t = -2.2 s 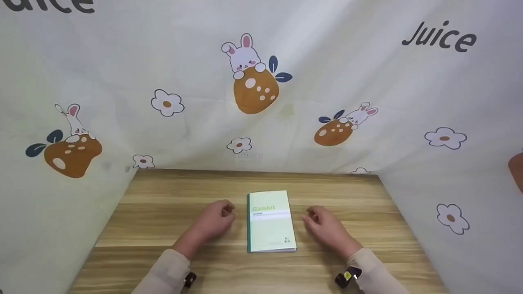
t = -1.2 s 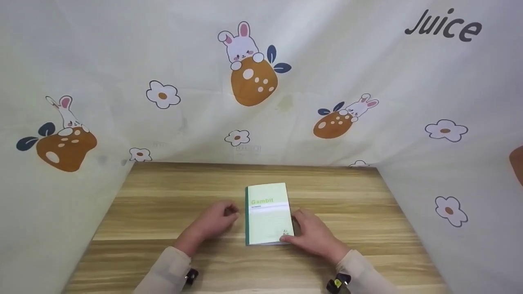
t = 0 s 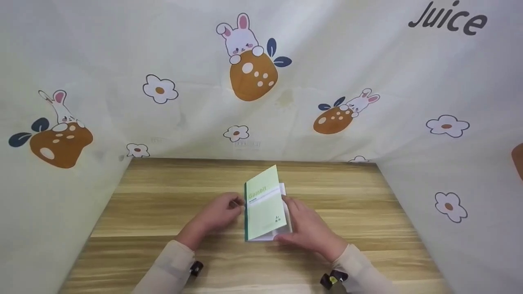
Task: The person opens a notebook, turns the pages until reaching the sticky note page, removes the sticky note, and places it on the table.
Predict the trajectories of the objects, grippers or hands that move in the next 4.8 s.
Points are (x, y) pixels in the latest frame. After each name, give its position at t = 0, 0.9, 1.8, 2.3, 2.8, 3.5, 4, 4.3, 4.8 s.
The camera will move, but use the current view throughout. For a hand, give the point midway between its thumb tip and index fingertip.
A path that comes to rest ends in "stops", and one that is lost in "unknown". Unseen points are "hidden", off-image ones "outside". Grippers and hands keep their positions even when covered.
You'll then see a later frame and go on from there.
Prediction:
light green notebook with white pages: (266, 207) (265, 209) (264, 211) (264, 211) (259, 210) (248, 210) stops
left hand: (240, 209) (257, 197) (259, 198) (252, 193) (238, 196) (216, 205) (226, 213) (230, 214) (233, 214)
right hand: (275, 219) (260, 215) (258, 215) (266, 218) (274, 216) (279, 217) (280, 220) (279, 223) (279, 226)

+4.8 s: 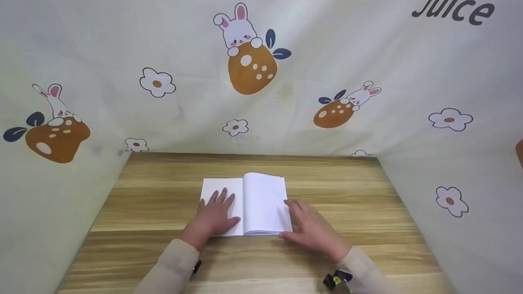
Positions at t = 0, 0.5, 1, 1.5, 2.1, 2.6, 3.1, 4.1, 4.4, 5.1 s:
light green notebook with white pages: (246, 205) (246, 205) (247, 205) (247, 205) (247, 206) (246, 206) (246, 205) (243, 193) stops
left hand: (232, 208) (232, 209) (232, 209) (232, 209) (233, 209) (232, 209) (232, 208) (271, 218) (270, 216) (262, 212)
right hand: (278, 221) (273, 223) (269, 225) (270, 229) (274, 231) (278, 226) (280, 221) (274, 214) (273, 213) (280, 208)

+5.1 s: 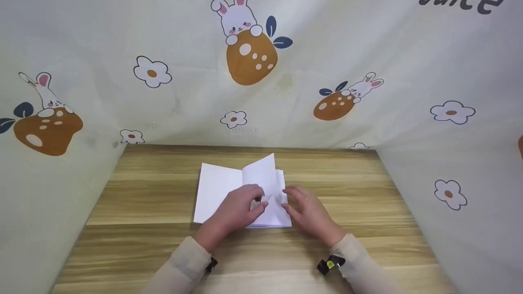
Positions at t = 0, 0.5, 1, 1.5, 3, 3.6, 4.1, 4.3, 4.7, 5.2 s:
light green notebook with white pages: (243, 185) (244, 181) (246, 196) stops
left hand: (261, 205) (254, 201) (237, 202) (207, 206) (200, 194) (232, 192) (239, 205) (237, 207) stops
right hand: (279, 201) (271, 205) (270, 209) (270, 210) (270, 209) (271, 209) (270, 209) (271, 210) (271, 209) (268, 214)

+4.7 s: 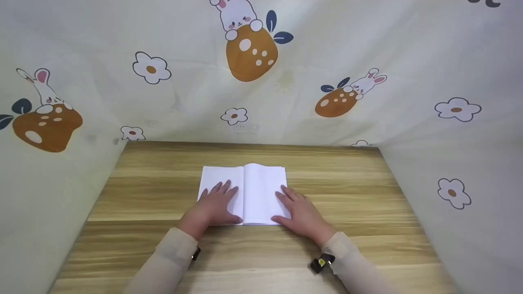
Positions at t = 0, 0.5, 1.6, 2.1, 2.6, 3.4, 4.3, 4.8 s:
light green notebook with white pages: (246, 194) (245, 194) (246, 195) (245, 194) (245, 194) (245, 194) (246, 190) (244, 181)
right hand: (271, 207) (269, 212) (270, 220) (273, 222) (275, 221) (274, 214) (267, 208) (266, 207)

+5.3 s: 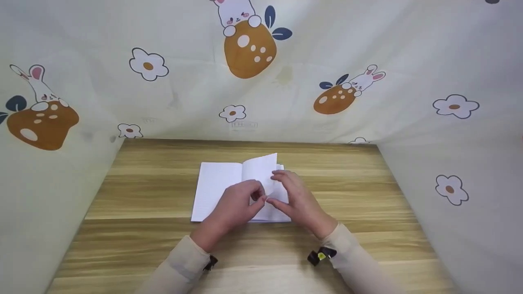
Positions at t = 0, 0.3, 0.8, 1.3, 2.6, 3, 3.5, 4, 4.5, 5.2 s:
light green notebook with white pages: (242, 179) (243, 178) (245, 177) (249, 189) (243, 192) stops
left hand: (261, 201) (257, 199) (251, 198) (242, 198) (193, 215) (190, 217) (185, 221) (210, 190) (236, 193) (235, 203)
right hand: (266, 191) (275, 186) (265, 198) (265, 202) unknown

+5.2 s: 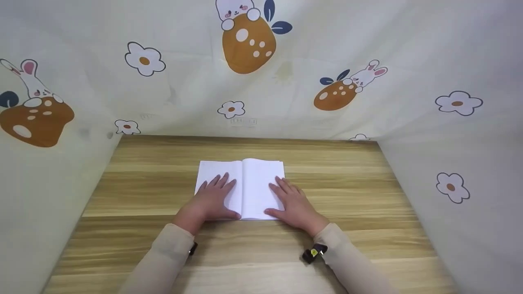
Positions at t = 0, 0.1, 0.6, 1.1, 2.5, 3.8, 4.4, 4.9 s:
light green notebook with white pages: (244, 189) (243, 189) (243, 188) (243, 188) (243, 189) (243, 189) (241, 177) (241, 180)

